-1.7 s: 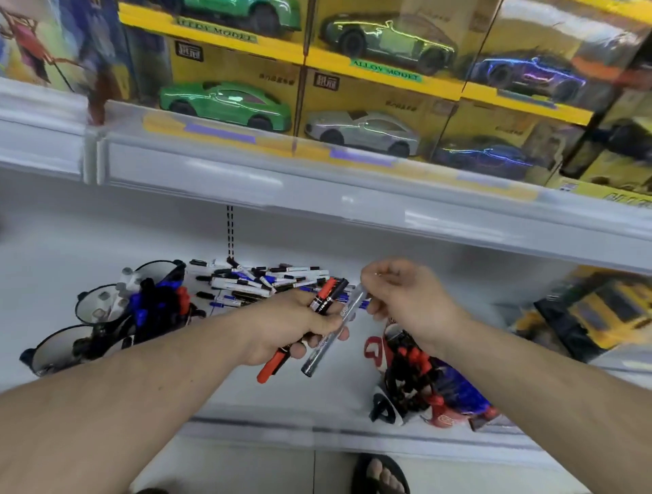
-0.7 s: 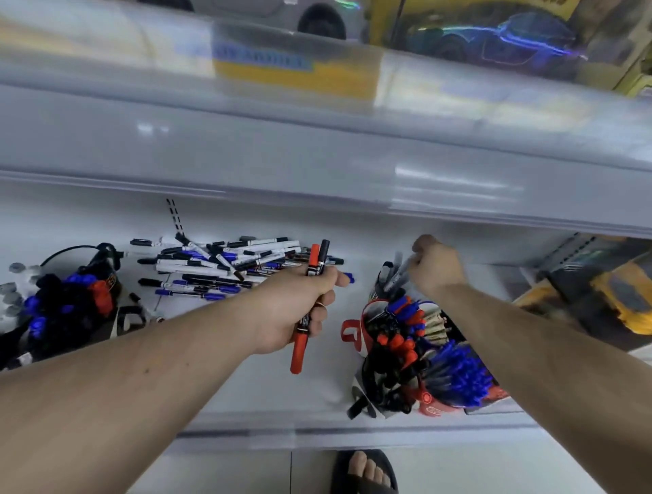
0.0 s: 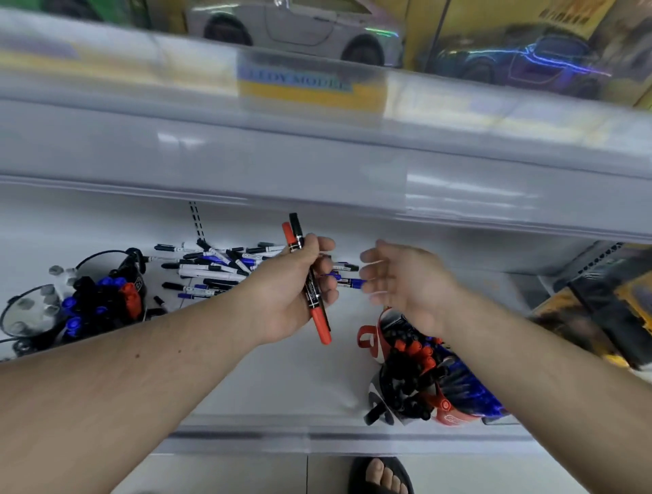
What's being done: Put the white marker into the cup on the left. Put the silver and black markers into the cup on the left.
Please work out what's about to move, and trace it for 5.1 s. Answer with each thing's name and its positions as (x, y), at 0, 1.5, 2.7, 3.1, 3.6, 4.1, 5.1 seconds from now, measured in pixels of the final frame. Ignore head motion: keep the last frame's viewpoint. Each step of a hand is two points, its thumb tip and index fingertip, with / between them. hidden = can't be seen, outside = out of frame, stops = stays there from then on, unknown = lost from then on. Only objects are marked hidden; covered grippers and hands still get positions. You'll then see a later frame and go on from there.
pair of blue markers: hidden hidden hidden hidden (236, 362) (158, 341) (164, 323)
white markers with black caps: hidden hidden hidden hidden (237, 341) (184, 266) (297, 257)
left hand: (317, 235)/(337, 248) (322, 322)/(329, 310) (89, 314)/(96, 313) (103, 318)/(113, 310) (138, 321)/(151, 305) (194, 293)/(200, 314) (194, 339)/(181, 321)
right hand: (375, 245)/(362, 261) (414, 310)/(412, 313) (160, 345)/(193, 269) (173, 328)/(198, 302) (218, 344)/(226, 333) (168, 282)/(170, 287) (278, 240)/(260, 255)

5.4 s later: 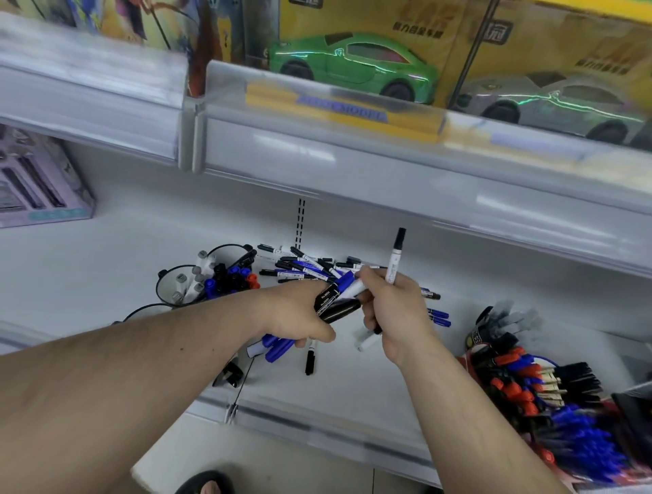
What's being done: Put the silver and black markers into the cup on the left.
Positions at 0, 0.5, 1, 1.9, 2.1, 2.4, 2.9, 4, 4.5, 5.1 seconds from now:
pair of blue markers: (308, 316) (313, 284) (271, 288) (273, 311) (269, 313) (274, 310) (318, 326) (362, 329) (374, 361) (316, 314)
white markers with black caps: (390, 277) (331, 291) (287, 295) (285, 304) (282, 306) (283, 309) (336, 325) (387, 333) (462, 334) (455, 373)
black marker: (321, 318) (304, 300) (287, 283) (295, 292) (291, 296) (293, 300) (338, 308) (378, 318) (394, 353) (335, 304)
clear gray pen: (378, 320) (378, 320) (378, 320) (378, 325) (378, 327) (376, 339) (392, 332) (411, 326) (425, 374) (355, 307)
white marker: hidden hidden hidden hidden hidden hidden (382, 358) (395, 363) (412, 402) (357, 338)
left hand: (331, 334)/(329, 314) (359, 273)/(344, 282) (300, 282)/(292, 280) (304, 311)/(293, 302) (297, 316)/(288, 306) (294, 328)/(292, 314) (367, 322)/(381, 331) (427, 356)/(422, 328) (458, 359)/(449, 381) (378, 313)/(381, 311)
right hand: (362, 268)/(355, 281) (357, 257)/(309, 266) (328, 309)/(279, 315) (370, 323)/(382, 323) (375, 321)/(397, 335) (373, 358)/(375, 360) (365, 317)/(362, 331) (432, 280)/(447, 294) (410, 301)/(434, 336) (410, 354)/(398, 359)

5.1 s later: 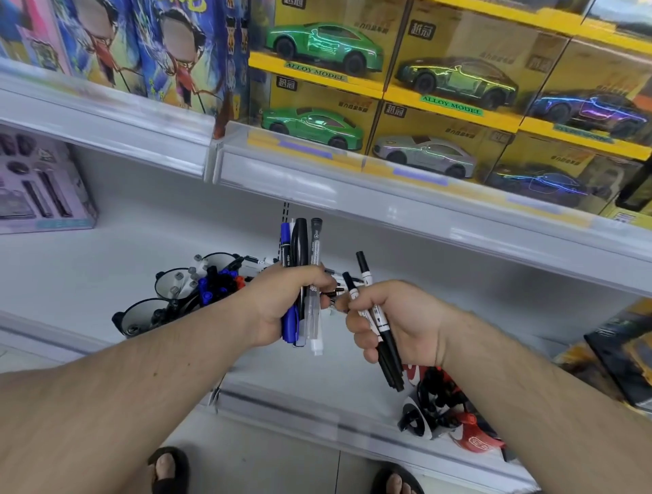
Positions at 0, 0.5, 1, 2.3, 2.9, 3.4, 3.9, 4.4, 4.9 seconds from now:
pair of blue markers: (287, 283) (290, 289) (276, 276) (114, 268) (103, 274) (98, 273) (158, 261) (209, 269) (286, 301)
white markers with black caps: (377, 320) (363, 346) (356, 321) (250, 281) (188, 324) hidden hidden hidden hidden
black marker: (301, 277) (304, 284) (288, 268) (137, 262) (122, 269) (115, 266) (166, 253) (222, 263) (299, 295)
clear gray pen: (315, 280) (321, 288) (303, 268) (142, 273) (128, 280) (125, 278) (179, 251) (305, 242) (364, 324)
white marker: (315, 300) (316, 306) (306, 289) hidden hidden hidden hidden (236, 274) (307, 315)
left hand: (330, 284)/(331, 281) (338, 303)/(339, 298) (323, 273)/(323, 273) (161, 284)/(144, 276) (143, 291)/(131, 281) (145, 285)/(131, 280) (196, 233)/(196, 243) (251, 265)/(255, 255) (309, 334)/(337, 312)
right hand: (350, 309)/(340, 311) (324, 328)/(330, 361) (332, 304)/(335, 327) (287, 268)/(275, 270) (201, 302)/(198, 311) (188, 319)/(190, 319) (189, 279)/(185, 284) (352, 261)/(333, 259) (388, 271)/(387, 284)

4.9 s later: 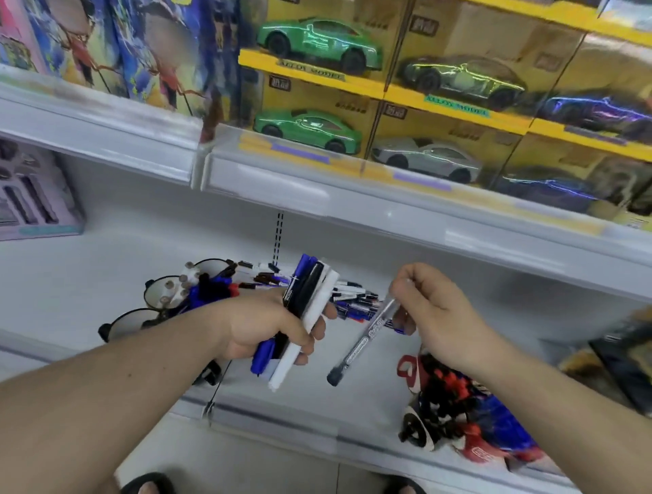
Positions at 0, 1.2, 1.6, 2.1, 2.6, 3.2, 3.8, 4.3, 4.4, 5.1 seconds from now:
pair of blue markers: (281, 314) (397, 329) (383, 332) (354, 323) (261, 283) (240, 310) (167, 308) (34, 281) (31, 279) (72, 274)
black marker: (295, 308) (407, 327) (394, 326) (367, 316) (270, 276) (254, 302) (183, 304) (47, 271) (45, 270) (85, 265)
clear gray pen: (365, 338) (468, 311) hidden hidden hidden hidden hidden hidden hidden hidden
white marker: (304, 329) (417, 342) (405, 344) (382, 340) (357, 279) (281, 318) (227, 330) (171, 261) (160, 260) hidden
white marker: (298, 324) (409, 337) (396, 338) (370, 330) (282, 280) (268, 313) (220, 319) (167, 257) (156, 257) hidden
left hand: (306, 350)/(335, 325) (426, 342)/(439, 332) (410, 348)/(427, 335) (378, 347)/(409, 336) (301, 282)/(302, 265) (274, 321)/(291, 309) (205, 321)/(218, 313) (78, 269)/(77, 267) (73, 267)/(72, 263) (108, 266)/(116, 259)
right hand: (389, 281)/(389, 295) (497, 299)/(496, 295) (457, 321)/(451, 326) (395, 267)/(382, 302) (392, 282)/(393, 288) (292, 311)/(303, 311) (269, 278)/(260, 273) (195, 230)/(194, 227) (188, 228)/(188, 223) (162, 284)/(159, 289)

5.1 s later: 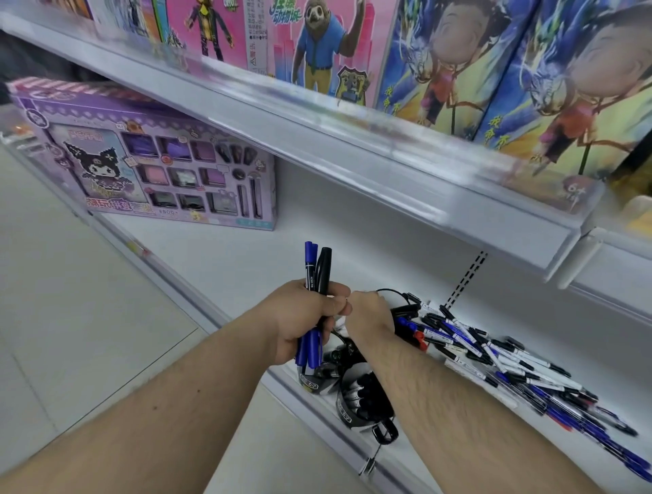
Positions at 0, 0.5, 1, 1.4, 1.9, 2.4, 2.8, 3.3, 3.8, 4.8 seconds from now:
pair of blue markers: (310, 305) (349, 339) (345, 332) (326, 319) (332, 320) (348, 298) (421, 312) outside outside hidden
black marker: (321, 297) (365, 332) (430, 343) (468, 308) (401, 302) hidden hidden hidden hidden hidden
left hand: (340, 304)/(348, 298) (382, 349)/(391, 353) (375, 334)/(390, 341) (350, 316)/(365, 316) (352, 322)/(370, 318) (375, 291)/(392, 280) (449, 285)/(470, 280) (608, 433)/(620, 439) outside (571, 448)/(577, 441)
right hand: (353, 313)/(348, 316) (394, 287)/(387, 317) (484, 352)/(466, 351) (512, 309)/(503, 312) (417, 292)/(414, 286) (421, 290)/(410, 289) (460, 339)/(445, 344) outside outside outside

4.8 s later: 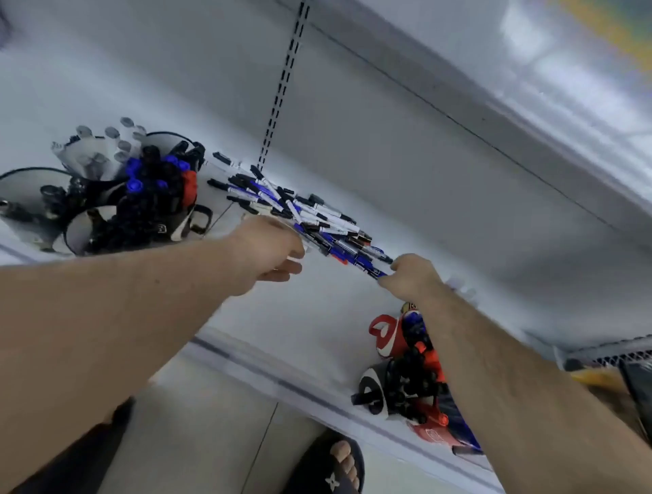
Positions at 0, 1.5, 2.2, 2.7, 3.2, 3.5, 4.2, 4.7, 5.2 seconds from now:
bunch of blue markers: (359, 263) (327, 308) (356, 349) (348, 375) (366, 340) (373, 334) (386, 402) (357, 392) (330, 429)
silver and black marker: hidden hidden (332, 290) (344, 292) (359, 295) (357, 293) (365, 348) (375, 339) (360, 346)
silver and black marker: hidden hidden hidden hidden (302, 279) (299, 279) (411, 390) (493, 420) (416, 356)
left hand: (300, 251)/(303, 243) (270, 304)/(269, 293) (291, 284)/(309, 298) (340, 290)/(355, 314) (331, 251)/(343, 265) (340, 244)/(357, 261) (436, 403)/(425, 360) (407, 361)/(394, 369) (397, 342)/(381, 366)
right hand: (381, 278)/(392, 275) (313, 297)/(320, 279) (339, 346)/(338, 328) (324, 343)/(319, 311) (478, 294)/(449, 302) (471, 295)/(413, 310) (399, 305)/(406, 286) (438, 304)/(438, 298) (395, 259)/(392, 262)

